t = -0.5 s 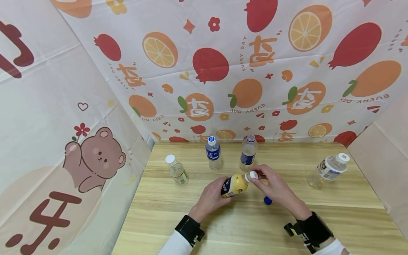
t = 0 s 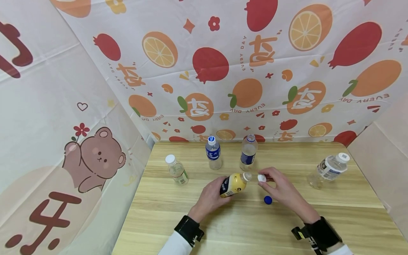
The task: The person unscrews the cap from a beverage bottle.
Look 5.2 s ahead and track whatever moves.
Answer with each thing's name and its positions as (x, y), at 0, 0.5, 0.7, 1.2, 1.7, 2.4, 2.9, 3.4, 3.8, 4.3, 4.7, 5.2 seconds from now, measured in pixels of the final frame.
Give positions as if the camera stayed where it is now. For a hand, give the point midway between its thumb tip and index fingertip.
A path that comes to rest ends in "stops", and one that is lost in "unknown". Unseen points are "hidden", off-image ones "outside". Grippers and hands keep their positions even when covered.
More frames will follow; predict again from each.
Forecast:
yellow bottle with black label: (233, 184) (232, 184) (232, 184) (231, 184) (231, 185) (236, 182) (241, 182) (244, 183) (246, 182) (268, 168) (279, 155) (276, 153)
white bottle cap: (262, 178) (275, 186) (278, 189) (281, 196) stops
right hand: (259, 181) (273, 188) (276, 192) (279, 199) (278, 202) (273, 183) (255, 179) (246, 180) (252, 177) (278, 163) (287, 150) (281, 145)

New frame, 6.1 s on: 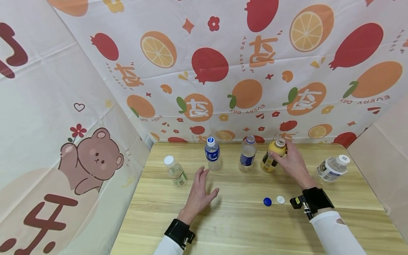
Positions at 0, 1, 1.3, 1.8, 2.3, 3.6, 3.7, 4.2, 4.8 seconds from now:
clear bottle with blue label and white lettering: (213, 155) (213, 155) (213, 155) (213, 154) (213, 154) (218, 171) (220, 172) (229, 181) (232, 186)
white cap with blue logo: (210, 141) (210, 141) (210, 141) (211, 141) (210, 141) (225, 161) (229, 164) (240, 173) (244, 178)
left hand: (211, 182) (208, 160) (209, 154) (209, 150) (209, 149) (220, 172) (222, 174) (230, 184) (234, 188)
right hand: (277, 147) (288, 149) (291, 156) (292, 164) (290, 169) (273, 174) (270, 174) (254, 176) (241, 178)

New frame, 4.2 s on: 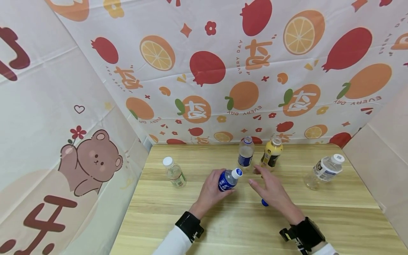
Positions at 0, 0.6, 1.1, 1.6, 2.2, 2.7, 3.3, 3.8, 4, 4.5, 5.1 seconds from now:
clear bottle with blue label and white lettering: (227, 181) (230, 185) (232, 188) (232, 189) (231, 190) (231, 189) (232, 185) stops
white cap with blue logo: (238, 173) (241, 178) (244, 180) (246, 180) (243, 180) (242, 180) (244, 177) stops
left hand: (228, 183) (232, 188) (233, 190) (235, 193) (234, 194) (234, 192) (232, 187) (232, 186) (232, 187) (231, 188) (232, 184)
right hand: (251, 175) (239, 177) (239, 182) (241, 183) (240, 182) (240, 182) (241, 177) (241, 179) (240, 178) stops

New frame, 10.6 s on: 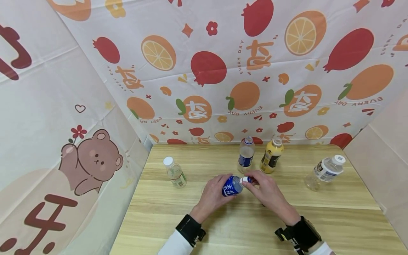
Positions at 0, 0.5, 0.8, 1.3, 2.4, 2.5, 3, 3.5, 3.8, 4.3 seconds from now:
clear bottle with blue label and white lettering: (232, 186) (231, 186) (232, 186) (232, 186) (226, 184) (225, 184) (224, 184) (224, 186) (224, 186) (222, 179)
white cap with blue logo: (247, 180) (246, 181) (247, 181) (248, 180) (253, 189) (253, 190) (252, 195) (249, 198) stops
left hand: (233, 188) (232, 189) (233, 189) (233, 188) (226, 187) (226, 187) (226, 188) (225, 189) (225, 189) (223, 181)
right hand: (243, 182) (242, 184) (242, 182) (244, 181) (249, 192) (249, 194) (248, 198) (247, 203) (247, 203) (249, 196)

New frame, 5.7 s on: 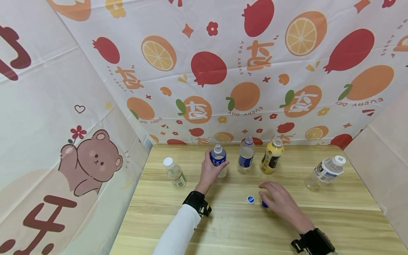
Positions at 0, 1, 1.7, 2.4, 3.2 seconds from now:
left hand: (219, 157) (213, 173) (209, 185) (206, 185) (206, 184)
right hand: (260, 194) (274, 183) (316, 162) (345, 160) (332, 165)

